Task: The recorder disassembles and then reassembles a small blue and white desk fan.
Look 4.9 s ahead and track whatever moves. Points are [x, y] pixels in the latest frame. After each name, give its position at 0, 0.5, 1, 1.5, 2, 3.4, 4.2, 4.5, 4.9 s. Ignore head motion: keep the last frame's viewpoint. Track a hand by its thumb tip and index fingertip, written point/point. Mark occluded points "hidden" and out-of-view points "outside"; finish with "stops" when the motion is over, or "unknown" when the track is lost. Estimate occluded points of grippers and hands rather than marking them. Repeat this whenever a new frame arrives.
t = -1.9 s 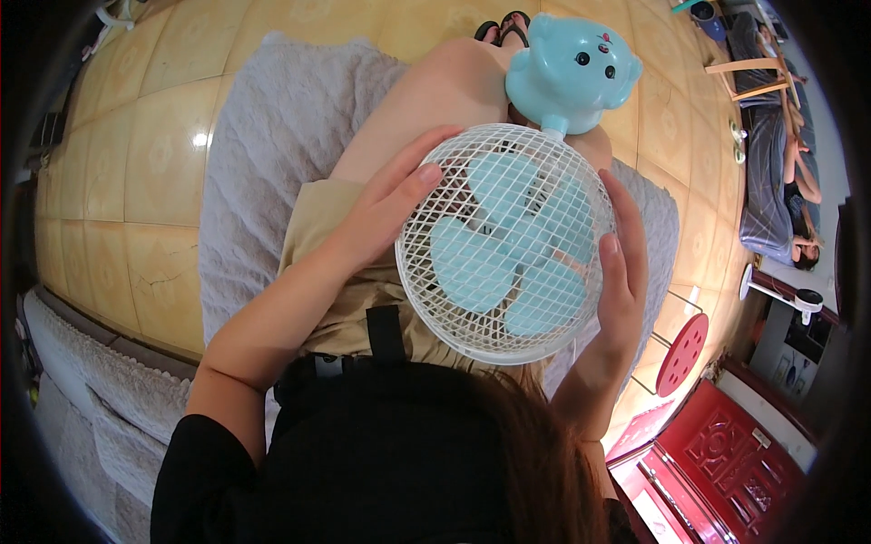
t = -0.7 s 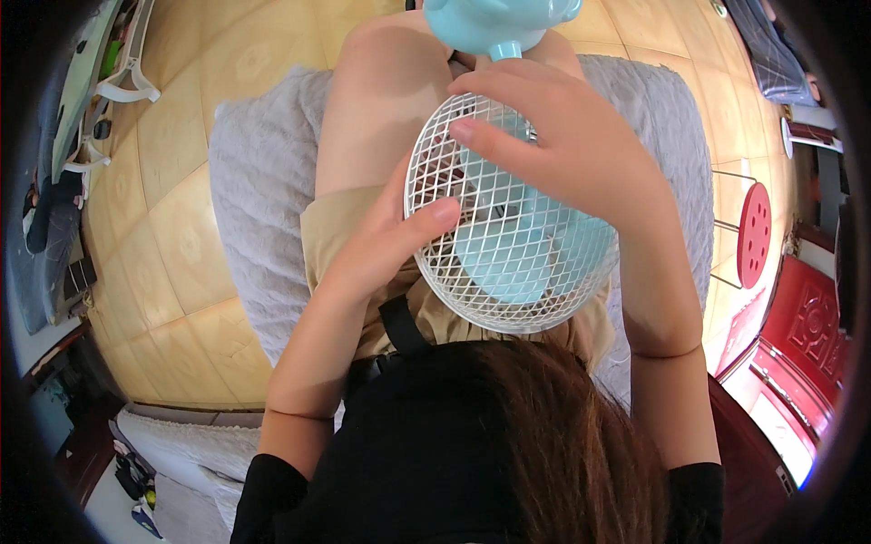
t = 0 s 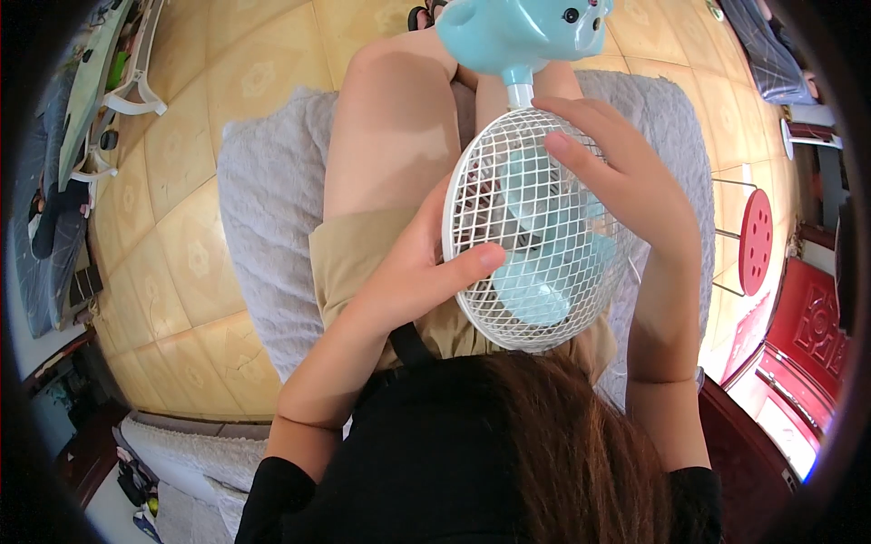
small blue and white desk fan: [531, 204] [525, 201] [521, 199] [518, 203] [513, 203] [512, 207] [508, 195] stops
left hand: [509, 252]/[482, 166] [467, 230]/[470, 173] [455, 221]/[465, 169] [476, 280]/[456, 162] unknown
right hand: [553, 145]/[550, 112] [567, 165]/[577, 126] [553, 168]/[558, 124] [543, 164]/[548, 127] [536, 164]/[539, 124] [537, 181]/[536, 133] [560, 143]/[557, 105] [580, 139]/[577, 118] [594, 111]/[577, 110]

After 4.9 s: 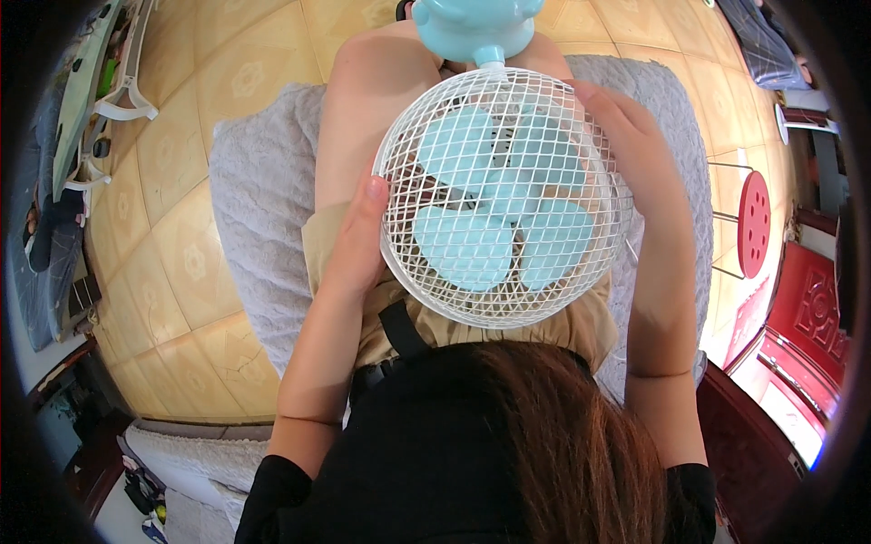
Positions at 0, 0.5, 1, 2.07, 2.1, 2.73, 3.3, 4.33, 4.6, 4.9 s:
left hand: [381, 171]/[400, 145] [354, 163]/[410, 154] [358, 163]/[413, 142] [408, 193]/[416, 133] [394, 176]/[416, 132] unknown
right hand: [582, 88]/[566, 90] [580, 83]/[557, 87] [584, 96]/[555, 95] [593, 106]/[563, 105] [594, 107]/[565, 105] [589, 103]/[558, 103] [591, 110]/[562, 109] [592, 116]/[562, 110] [590, 119]/[562, 119] [596, 135]/[576, 122]

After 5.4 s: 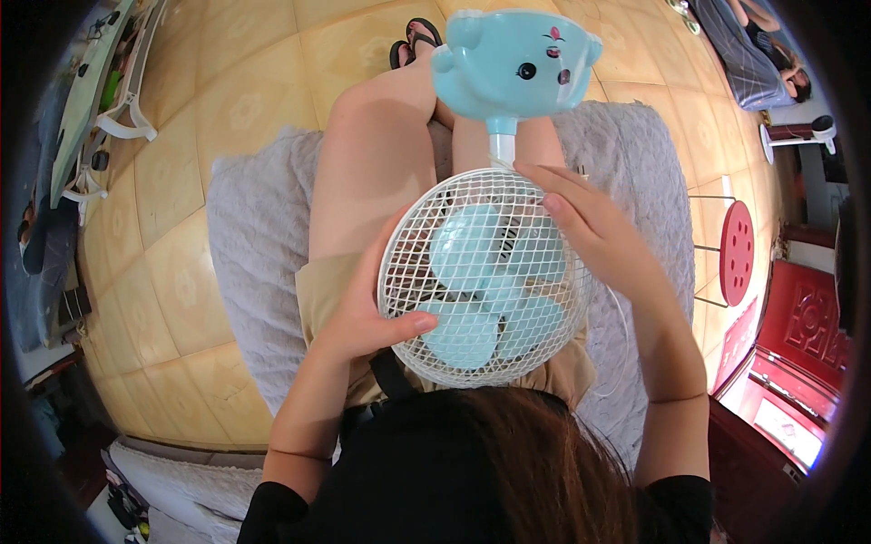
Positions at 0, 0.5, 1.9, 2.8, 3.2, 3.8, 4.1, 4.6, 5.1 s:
small blue and white desk fan: [487, 248] [489, 250] [484, 255] [454, 253] [451, 252] [438, 257] [447, 247] [475, 283] [463, 287]
left hand: [436, 323]/[409, 209] [474, 304]/[476, 206] [461, 302]/[420, 187] [403, 293]/[367, 199] [398, 289]/[364, 197] [367, 288]/[354, 197] [377, 280]/[355, 194] [434, 399]/[360, 280] [445, 268]/[453, 209]
right hand: [542, 202]/[526, 177] [533, 220]/[522, 191] [514, 212]/[522, 197] [558, 248]/[511, 247] [548, 247]/[504, 245] [544, 283]/[491, 246] [550, 256]/[500, 235] [580, 279]/[506, 198] [482, 226]/[482, 182]

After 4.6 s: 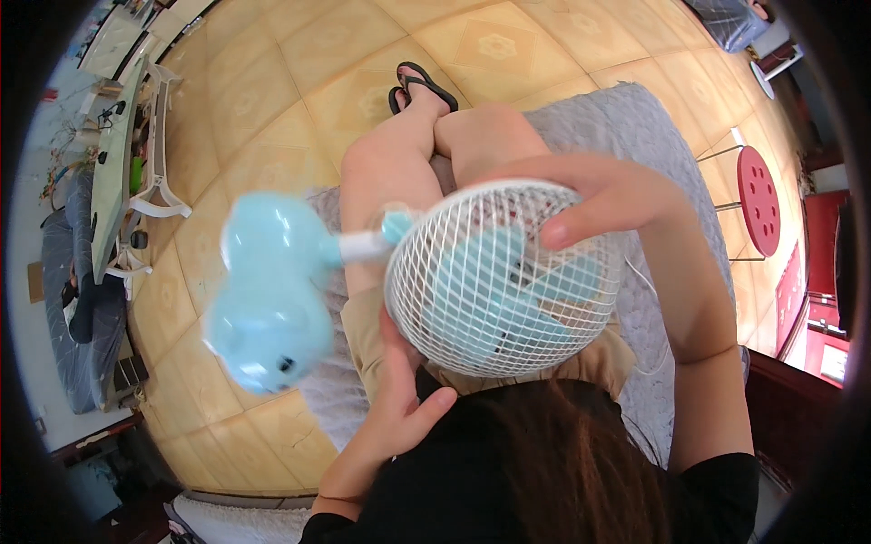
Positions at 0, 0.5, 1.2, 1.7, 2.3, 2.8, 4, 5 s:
small blue and white desk fan: [470, 276] [462, 282] [475, 258] [474, 274] [479, 289] [477, 290] [471, 269] [460, 281]
left hand: [459, 387]/[385, 297] [440, 268]/[434, 219] [476, 260]/[468, 213] [483, 265]/[477, 231] [486, 275]/[488, 245] [484, 271]/[488, 241] [460, 243]/[452, 203] [517, 294]/[510, 239]
right hand: [541, 247]/[480, 201] [468, 229]/[466, 195] [501, 264]/[501, 204] [510, 274]/[507, 217] [515, 283]/[512, 231] [513, 278]/[514, 228] [667, 235]/[656, 200] [541, 232]/[490, 216]

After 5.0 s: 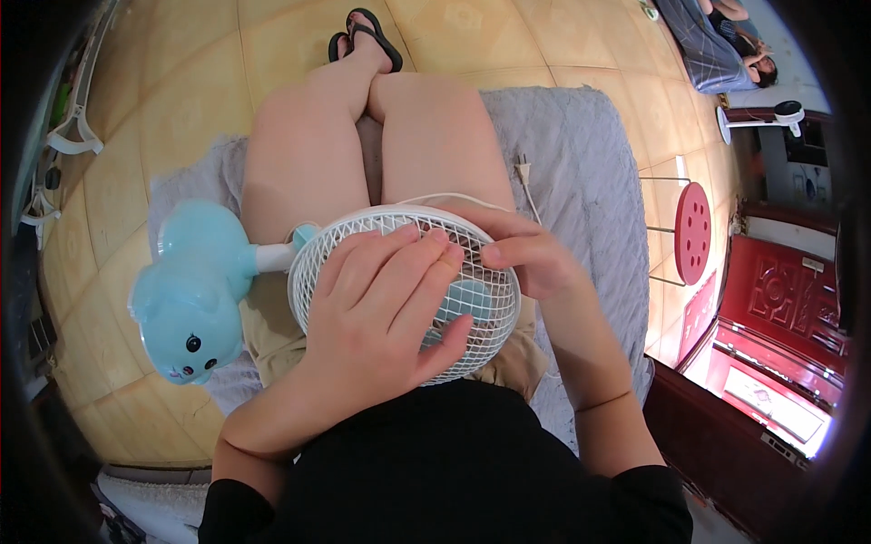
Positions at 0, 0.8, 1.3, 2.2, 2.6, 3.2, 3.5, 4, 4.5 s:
small blue and white desk fan: [381, 292] [369, 294] [363, 286] [370, 297] [387, 288] [374, 305] [372, 319] [377, 329] [386, 335]
left hand: [447, 316]/[453, 257] [439, 324]/[450, 253] [416, 312]/[417, 226] [428, 340]/[436, 265] [406, 278]/[415, 210] [415, 248]/[384, 228] [384, 267]/[368, 250] [405, 277]/[400, 269] [420, 299]/[411, 284]
right hand: [489, 250]/[426, 213] [460, 221]/[414, 216] [449, 219]/[392, 208] [480, 266]/[402, 231] [469, 213]/[427, 200] [452, 257]/[432, 239] [451, 293]/[432, 257] [454, 287]/[456, 285] [466, 313]/[475, 286]

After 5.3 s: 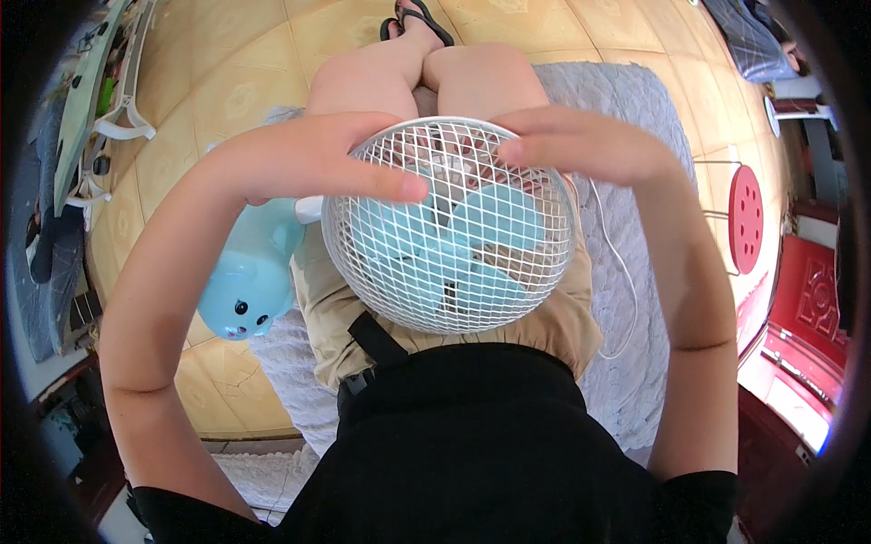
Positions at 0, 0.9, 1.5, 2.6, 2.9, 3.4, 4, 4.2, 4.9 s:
small blue and white desk fan: [422, 231] [427, 222] [487, 97] [390, 90] [392, 95] [380, 101] [373, 101] [364, 102] [364, 103]
left hand: [420, 201]/[427, 162] [401, 206]/[408, 145] [341, 152]/[329, 75] [254, 175]/[284, 119] [261, 166]/[291, 118] [276, 148]/[296, 122] [373, 206]/[358, 151] [374, 199]/[356, 149] [387, 191]/[346, 127]
right hand: [496, 185]/[482, 164] [526, 284]/[510, 223] [680, 25]/[626, 4] outside outside [480, 103]/[480, 16] [458, 63]/[464, 18] [441, 67]/[452, 17] [473, 132]/[465, 57]

